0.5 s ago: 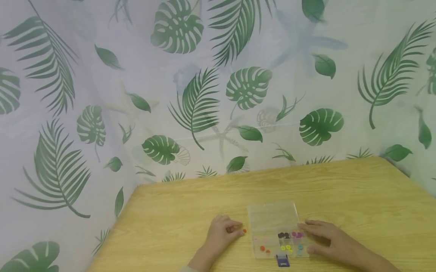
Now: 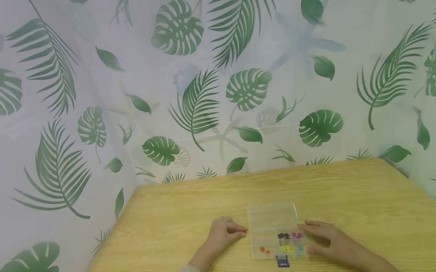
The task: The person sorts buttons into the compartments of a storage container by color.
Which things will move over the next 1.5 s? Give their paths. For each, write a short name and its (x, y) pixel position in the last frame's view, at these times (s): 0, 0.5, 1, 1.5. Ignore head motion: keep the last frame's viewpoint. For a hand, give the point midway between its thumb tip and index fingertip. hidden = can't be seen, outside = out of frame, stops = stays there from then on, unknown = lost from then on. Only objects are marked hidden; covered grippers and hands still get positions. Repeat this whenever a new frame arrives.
small orange button: (245, 231) (244, 232) (246, 234) (257, 239)
left hand: (251, 225) (250, 226) (251, 226) (261, 231)

